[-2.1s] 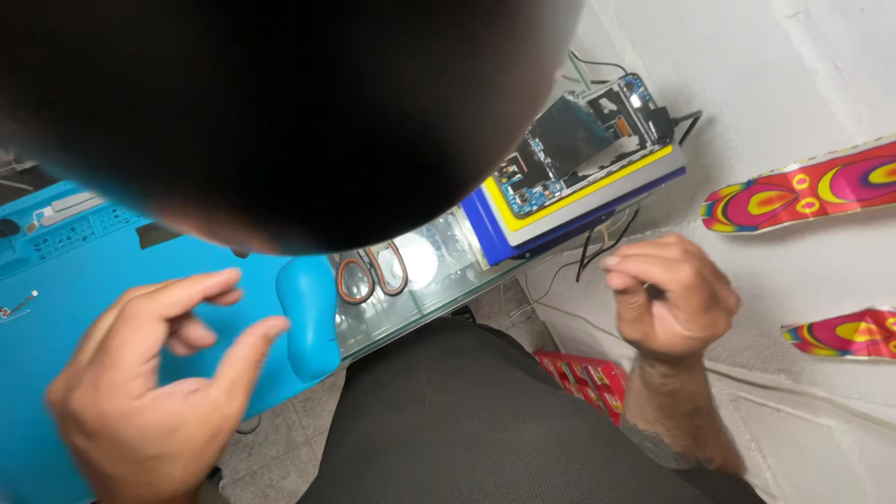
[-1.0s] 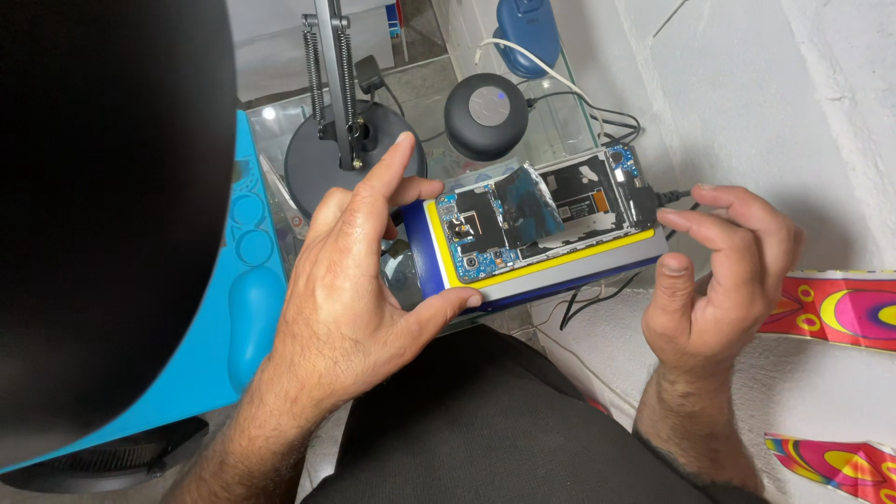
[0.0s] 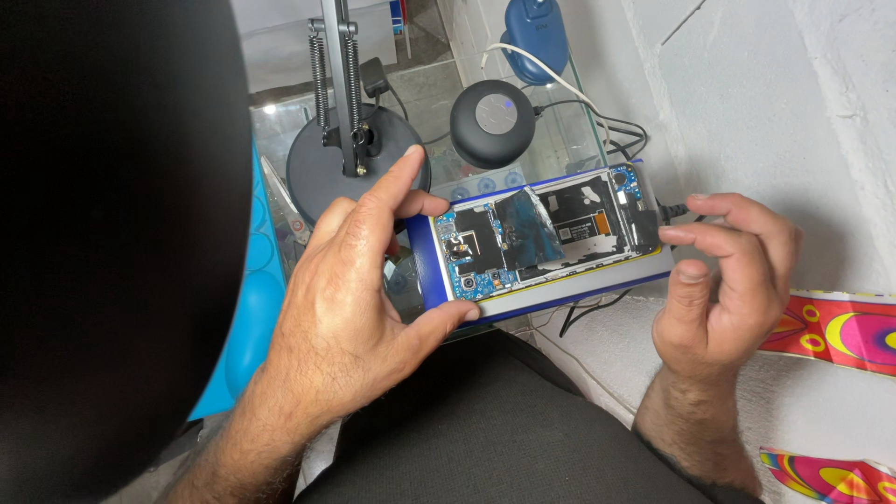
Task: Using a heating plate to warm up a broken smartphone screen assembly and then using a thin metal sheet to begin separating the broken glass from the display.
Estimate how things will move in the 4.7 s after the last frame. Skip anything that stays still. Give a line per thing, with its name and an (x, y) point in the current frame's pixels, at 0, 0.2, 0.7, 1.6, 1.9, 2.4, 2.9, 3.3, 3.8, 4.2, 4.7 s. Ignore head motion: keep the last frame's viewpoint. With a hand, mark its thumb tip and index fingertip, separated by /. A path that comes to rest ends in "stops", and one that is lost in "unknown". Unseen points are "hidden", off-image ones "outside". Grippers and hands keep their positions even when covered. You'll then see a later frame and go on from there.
smartphone with cracked screen and open back: (546, 232) (546, 232) (544, 235) (538, 240) (492, 247) (275, 355) (89, 375) (72, 383) (80, 383) stops
left hand: (472, 321)/(413, 162) (471, 321)/(416, 164) (471, 321)/(425, 168) (466, 320)/(421, 201) (415, 327)/(371, 215) (210, 443)/(136, 345) (32, 447)/outside (14, 461)/outside outside (63, 503)/(5, 412) outside
right hand: (697, 275)/(671, 237) (699, 273)/(670, 242) (644, 292)/(657, 199) (542, 295)/(555, 184) (494, 314)/(511, 193) (302, 422)/(271, 322) (127, 420)/(83, 344) (114, 452)/(61, 339) (200, 369)/(205, 376) (209, 360)/(207, 370) (216, 350)/(215, 361)

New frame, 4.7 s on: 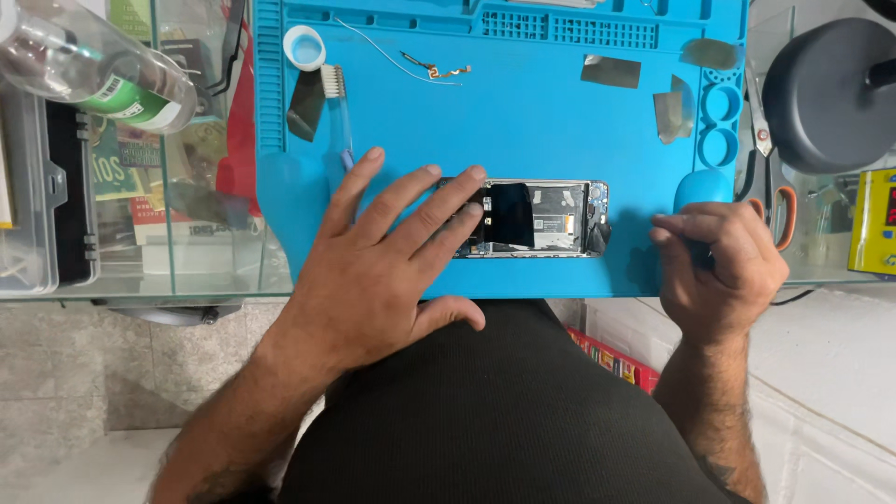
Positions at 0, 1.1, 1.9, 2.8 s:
left hand: (499, 325)/(477, 214) (445, 278)/(423, 123) (453, 265)/(432, 163) (423, 267)/(404, 238)
right hand: (664, 221)/(668, 232) (674, 212)/(670, 229) (708, 212)/(683, 250) (618, 264)/(627, 252)

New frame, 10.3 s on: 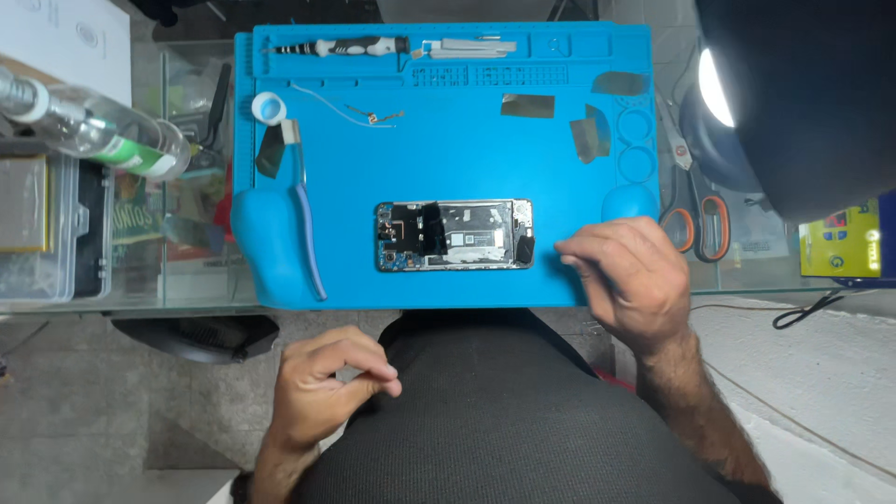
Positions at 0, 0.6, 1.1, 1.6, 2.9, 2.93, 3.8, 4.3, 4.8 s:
smartphone with cracked screen and open back: (454, 235) (454, 235) (454, 235) (456, 229) (471, 226) (470, 226) (467, 192) (456, 186) (463, 206)
left hand: (403, 381)/(393, 384) (383, 359)/(373, 356) (398, 301)/(360, 168) (403, 280)/(376, 169) (413, 281)/(346, 167) (411, 280)/(346, 167) (369, 216)/(355, 187) (394, 256)/(319, 137) (353, 201)/(369, 153)
right hand: (570, 260)/(565, 258) (577, 269)/(589, 279) (529, 292)/(546, 184) (523, 276)/(530, 197) (536, 267)/(565, 217) (536, 270)/(566, 218) (567, 187)/(547, 199) (566, 186)/(502, 211) (561, 188)/(514, 217)

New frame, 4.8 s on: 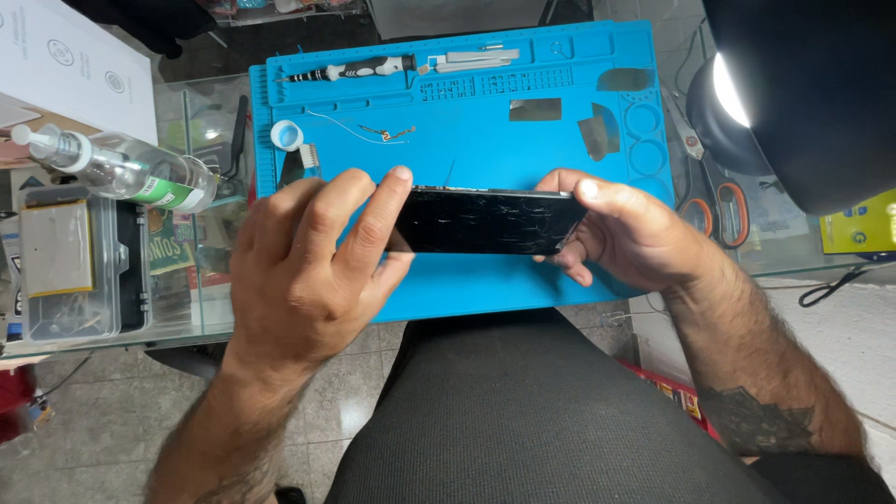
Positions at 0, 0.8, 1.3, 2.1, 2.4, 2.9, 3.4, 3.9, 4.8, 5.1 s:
smartphone with cracked screen and open back: (487, 221) (469, 222) (502, 197) (467, 207) (470, 197) (460, 185) (466, 204) (467, 220) stops
left hand: (384, 227)/(399, 183) (425, 282)/(399, 190) (457, 258)/(429, 168) (430, 263)/(409, 187) (427, 245)/(407, 209) (434, 210)/(420, 213) (433, 259)/(412, 207) (435, 286)/(412, 193) (271, 351)/(287, 357) (221, 363)/(247, 342)
right hand: (580, 195)/(536, 225) (539, 266)/(543, 173) (589, 250)/(568, 155) (537, 253)/(523, 170) (548, 232)/(531, 173) (446, 249)/(478, 154) (502, 221)/(497, 161) (539, 282)/(548, 234) (633, 286)/(640, 294) (593, 261)/(601, 261)

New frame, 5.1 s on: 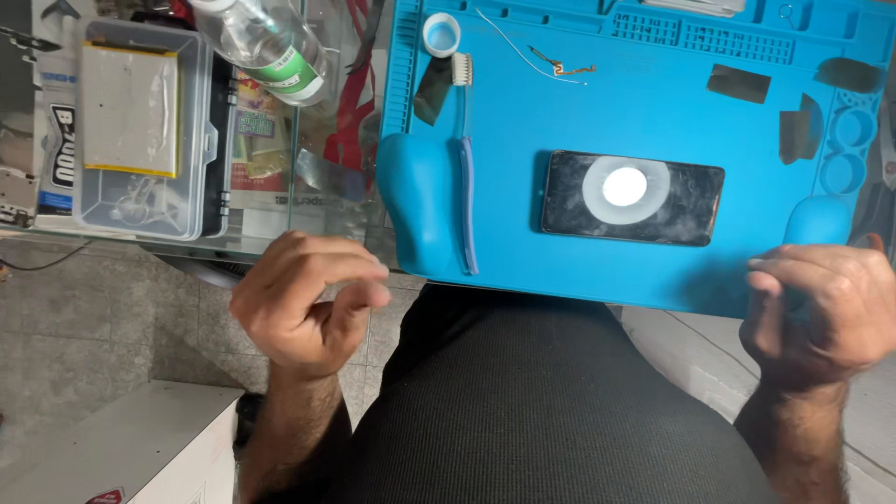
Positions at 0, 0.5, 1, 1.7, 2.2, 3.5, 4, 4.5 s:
thin dark metal sheet: (330, 176) (330, 176) (354, 209) (657, 348) (684, 358) (343, 150) (348, 138) (348, 138)
left hand: (375, 309)/(377, 281) (364, 194)/(303, 138) (375, 186)/(373, 183) (676, 375)/(669, 354) (693, 374)/(695, 363) (328, 153)/(317, 147) (364, 156)/(323, 138) (371, 158)/(325, 143)
right hand: (769, 277)/(765, 276) (886, 252)/(847, 277) (798, 320)/(765, 339) (669, 368)/(669, 353) (706, 368)/(710, 365) (774, 210)/(772, 223) (802, 166)/(832, 157) (749, 116)/(774, 85)

